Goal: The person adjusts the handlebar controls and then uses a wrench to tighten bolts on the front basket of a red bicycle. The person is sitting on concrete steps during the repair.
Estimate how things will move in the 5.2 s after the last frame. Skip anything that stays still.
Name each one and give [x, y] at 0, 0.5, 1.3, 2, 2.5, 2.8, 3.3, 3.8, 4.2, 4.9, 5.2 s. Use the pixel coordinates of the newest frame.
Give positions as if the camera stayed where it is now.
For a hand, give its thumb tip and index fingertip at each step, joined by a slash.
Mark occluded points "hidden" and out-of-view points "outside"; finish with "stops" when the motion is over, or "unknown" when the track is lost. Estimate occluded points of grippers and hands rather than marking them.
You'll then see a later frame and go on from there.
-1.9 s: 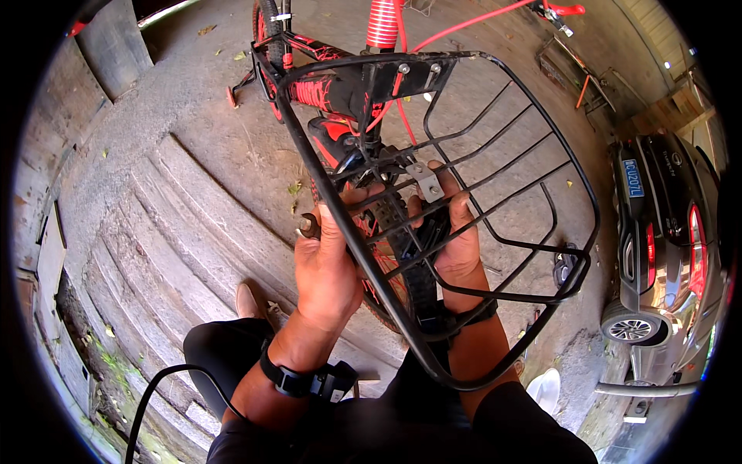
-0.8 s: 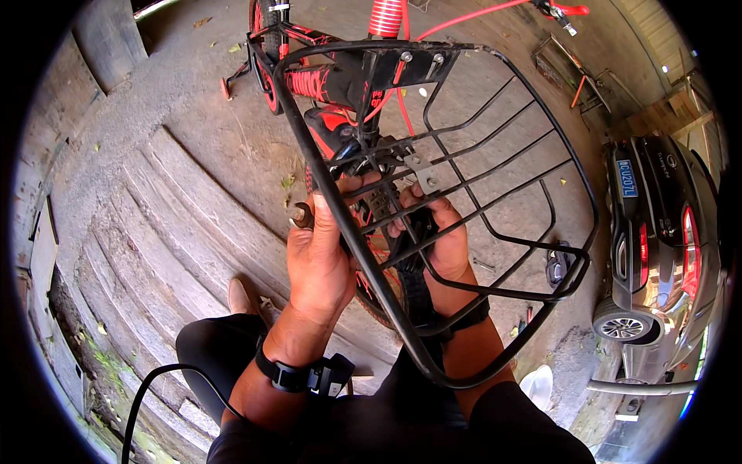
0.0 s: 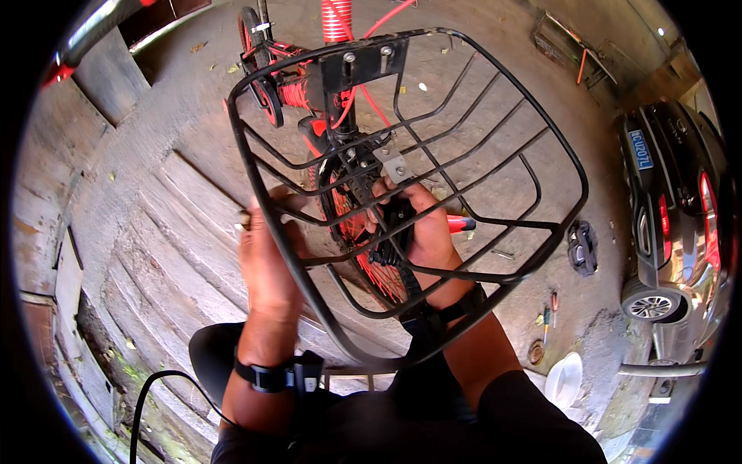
steel open-end wrench: [245, 223] [396, 136] [386, 162] [387, 173] [387, 172] [385, 171] [389, 173] [392, 171] [396, 166] [284, 348] [356, 369]
black folding hex key set: [395, 223] [394, 222] [367, 215] [363, 219] [360, 219] [366, 221] [372, 224] [376, 225] [373, 224] [419, 353] [402, 396]
red bicycle's front end with black wire basket: [406, 186] [435, 182] [427, 171] [422, 173] [416, 172] [429, 173] [434, 176] [437, 174] [426, 172] [421, 163] [421, 163]
left hand: [250, 199]/[277, 189] [378, 142]/[365, 124] [372, 174]/[354, 159] [375, 176]/[362, 161] [371, 175]/[362, 162] [369, 175]/[362, 163] [370, 177]/[365, 165] [375, 176]/[366, 166] [383, 173]/[371, 158] [319, 363]/[325, 346] [394, 393]/[406, 368]
right hand: [400, 178]/[391, 190] [400, 176]/[380, 178] [373, 168]/[357, 177] [370, 171]/[354, 179] [367, 174]/[350, 175] [375, 175]/[357, 179] [376, 174]/[361, 177] [385, 175]/[366, 176] [383, 172]/[362, 186] [393, 320]/[390, 311] [384, 375]/[397, 336]

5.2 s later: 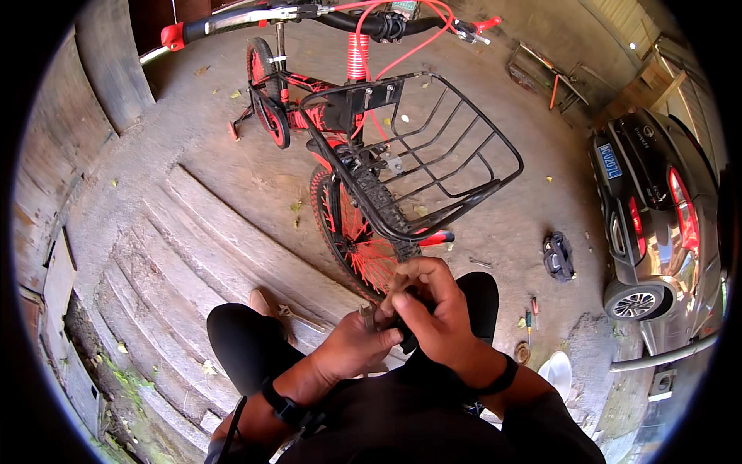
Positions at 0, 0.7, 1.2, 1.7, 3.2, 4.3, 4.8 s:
steel open-end wrench: [368, 320] [353, 290] [352, 284] [354, 282] [355, 194] [371, 168] [385, 210]
black folding hex key set: [410, 322] [441, 125] [421, 145] [422, 148] [437, 144] [444, 144] [447, 143]
left hand: [401, 336]/[408, 319] [373, 280]/[388, 285] [370, 277]/[377, 283] [372, 274]/[377, 279] [337, 184]/[359, 190] [377, 158]/[396, 172] [393, 199]/[400, 188]
right hand: [395, 304]/[403, 270] [445, 154]/[425, 104] [435, 163]/[409, 136] [437, 162]/[409, 139] [449, 154]/[420, 134] [463, 150]/[421, 135] [466, 151]/[422, 133]

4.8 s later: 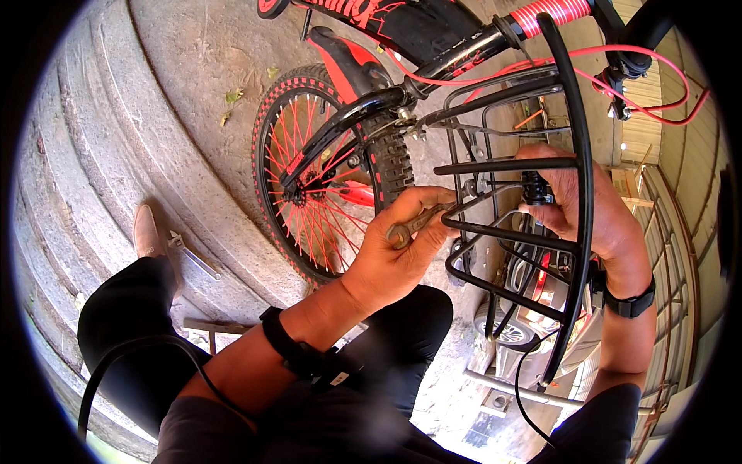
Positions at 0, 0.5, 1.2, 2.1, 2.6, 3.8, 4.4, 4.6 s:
steel open-end wrench: [420, 220] [405, 140] [442, 172] [440, 172] [444, 174] [445, 173] [439, 170] [443, 176]
black folding hex key set: [537, 189] [536, 190] [534, 197] [535, 218] [538, 195] [536, 197] [517, 216] [517, 220]
left hand: [451, 221]/[453, 199] [429, 141]/[439, 163] [470, 181]/[469, 189] [471, 189]/[467, 192] [469, 180]/[470, 189] [470, 180]/[466, 191] [469, 184]/[467, 192] [464, 182]/[470, 190]
right hand: [542, 208]/[524, 158] [538, 209]/[525, 160] [531, 215]/[526, 170] [528, 208]/[524, 190] [548, 196]/[527, 161] [543, 196]/[524, 157] [510, 211]/[516, 199] [512, 216]/[518, 201]

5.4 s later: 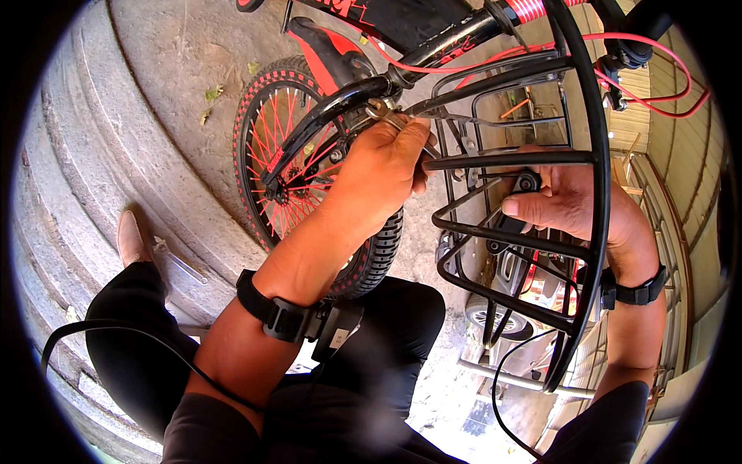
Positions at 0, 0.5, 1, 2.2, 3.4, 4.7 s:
steel open-end wrench: [401, 124] [412, 118] [410, 115] [398, 158] [416, 215] [434, 242]
left hand: [422, 117]/[430, 151] [438, 121]/[442, 144] [435, 115]/[442, 138] [413, 149]/[426, 170] [432, 200]/[439, 200] [442, 244]/[450, 210]
right hand: [508, 208]/[512, 183] [508, 209]/[514, 188] [506, 204]/[513, 192] [505, 198]/[507, 185] [503, 195]/[502, 186] [501, 192]/[502, 183]

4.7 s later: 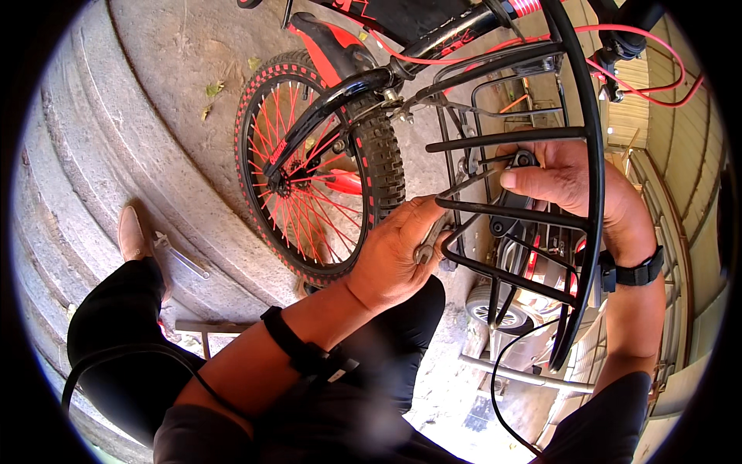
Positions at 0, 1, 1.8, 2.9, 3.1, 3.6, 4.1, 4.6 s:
steel open-end wrench: [436, 230] [417, 106] [417, 201] [440, 227] [431, 230] [426, 237] [443, 239] [452, 222]
left hand: [444, 232]/[451, 199] [427, 98]/[442, 120] [423, 212]/[438, 185] [443, 227]/[452, 239] [435, 216]/[441, 241] [433, 221]/[435, 250] [451, 223]/[455, 245] [456, 222]/[462, 224]

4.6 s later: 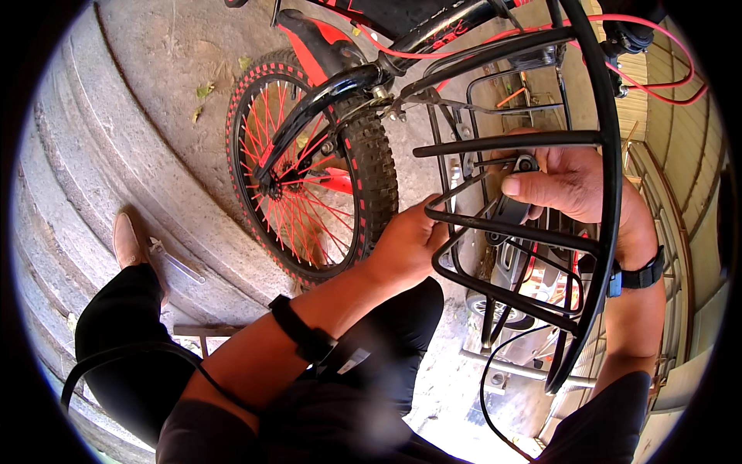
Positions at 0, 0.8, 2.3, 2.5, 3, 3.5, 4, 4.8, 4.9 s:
steel open-end wrench: [449, 223] [453, 241] [450, 239] [457, 228] [456, 234] [451, 234] [450, 230] [451, 240] [454, 238]
left hand: [453, 222]/[460, 224] [457, 238]/[457, 256] [447, 235]/[450, 260] [463, 233]/[466, 245] [456, 243]/[460, 252] [456, 238]/[459, 259] [456, 242]/[458, 238] [459, 237]/[465, 257] [469, 230]/[469, 246]
right hand: [501, 187]/[505, 178] [507, 183]/[503, 180] [505, 187]/[500, 180] [506, 186]/[496, 175] [501, 182]/[483, 165] [504, 183]/[492, 176] stops

